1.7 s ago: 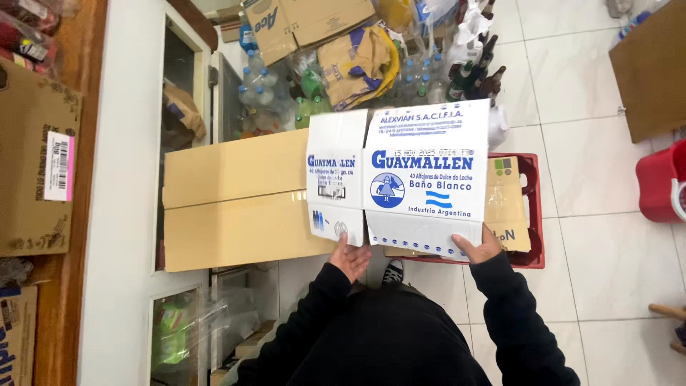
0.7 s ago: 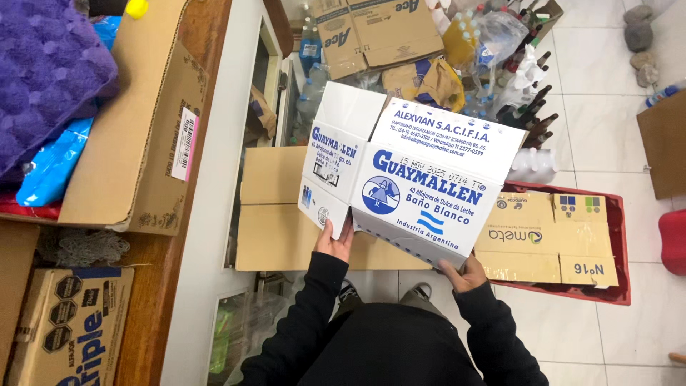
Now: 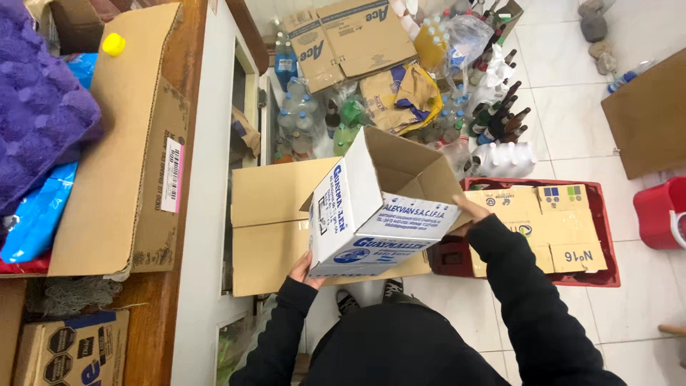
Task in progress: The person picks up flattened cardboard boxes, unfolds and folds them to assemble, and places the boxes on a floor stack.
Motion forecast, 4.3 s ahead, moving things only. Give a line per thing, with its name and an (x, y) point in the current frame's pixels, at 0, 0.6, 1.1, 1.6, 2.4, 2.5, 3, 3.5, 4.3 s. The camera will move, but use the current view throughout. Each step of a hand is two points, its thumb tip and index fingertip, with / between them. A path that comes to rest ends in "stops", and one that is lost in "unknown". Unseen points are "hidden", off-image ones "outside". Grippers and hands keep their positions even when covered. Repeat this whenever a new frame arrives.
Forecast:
white Guaymallen cardboard box: (384, 206) (365, 214) (365, 210) (358, 210) (360, 209) (361, 210) (359, 210) (358, 207) (359, 213)
left hand: (312, 250)/(319, 237) (299, 235)/(289, 226) (306, 232)/(288, 197) (321, 227)/(291, 188) (329, 236)/(320, 216) (331, 233)/(318, 210) (335, 222)/(329, 203) (342, 208)/(324, 176) (347, 205)/(301, 183)
right hand: (458, 197)/(449, 196) (436, 209)/(431, 196) (424, 208)/(423, 176) (389, 241)/(364, 188) (391, 213)/(388, 186) (397, 214)/(393, 190) (413, 213)/(411, 188) (403, 226)/(388, 209) (375, 196)/(369, 172)

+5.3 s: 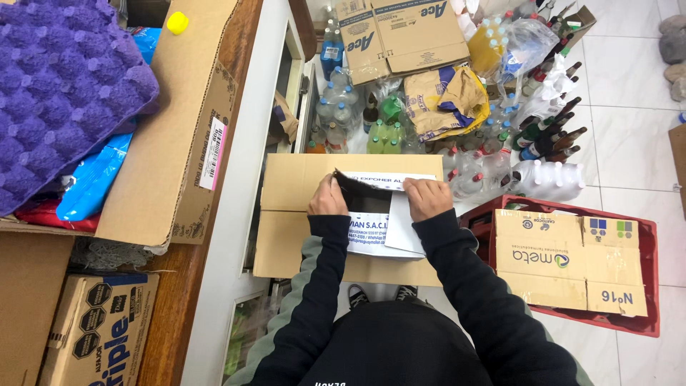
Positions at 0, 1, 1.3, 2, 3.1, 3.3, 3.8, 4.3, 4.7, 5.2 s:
white Guaymallen cardboard box: (384, 212) (375, 215) (380, 191) (391, 208) (386, 220) (388, 219) (387, 220) (382, 218) stops
left hand: (333, 180)/(330, 176) (348, 207)/(334, 202) (326, 204)/(322, 189) (337, 250)/(338, 231) (363, 271)/(364, 233) (358, 251)/(356, 233) (362, 232)/(357, 200) (374, 214)/(354, 191) (374, 213)/(342, 186) (362, 201)/(342, 191)
right hand: (407, 186)/(405, 185) (423, 202)/(424, 199) (439, 209)/(432, 196) (436, 232)/(435, 221) (440, 240)/(439, 209) (443, 235)/(443, 207) (439, 232)/(439, 207) (401, 245)/(404, 226) (409, 215)/(398, 172) (399, 202)/(402, 195)

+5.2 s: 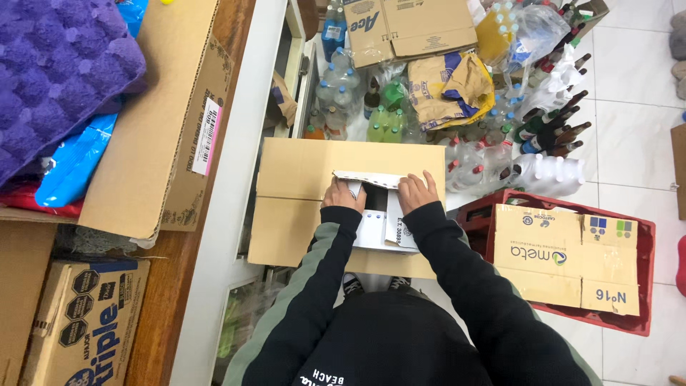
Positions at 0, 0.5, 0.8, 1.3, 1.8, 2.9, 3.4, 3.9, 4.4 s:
white Guaymallen cardboard box: (379, 211) (380, 216) (379, 215) (379, 219) (373, 225) (382, 338) outside outside outside
left hand: (360, 190)/(340, 178) (332, 190)/(328, 184) (339, 187)/(331, 181) (369, 210)/(353, 185) (352, 213)/(335, 206) outside/(329, 366) outside outside outside
right hand: (398, 192)/(401, 185) (398, 196)/(404, 195) (395, 212)/(401, 202) (409, 209)/(414, 191) (401, 214)/(409, 212) (413, 282)/(399, 286) outside outside outside

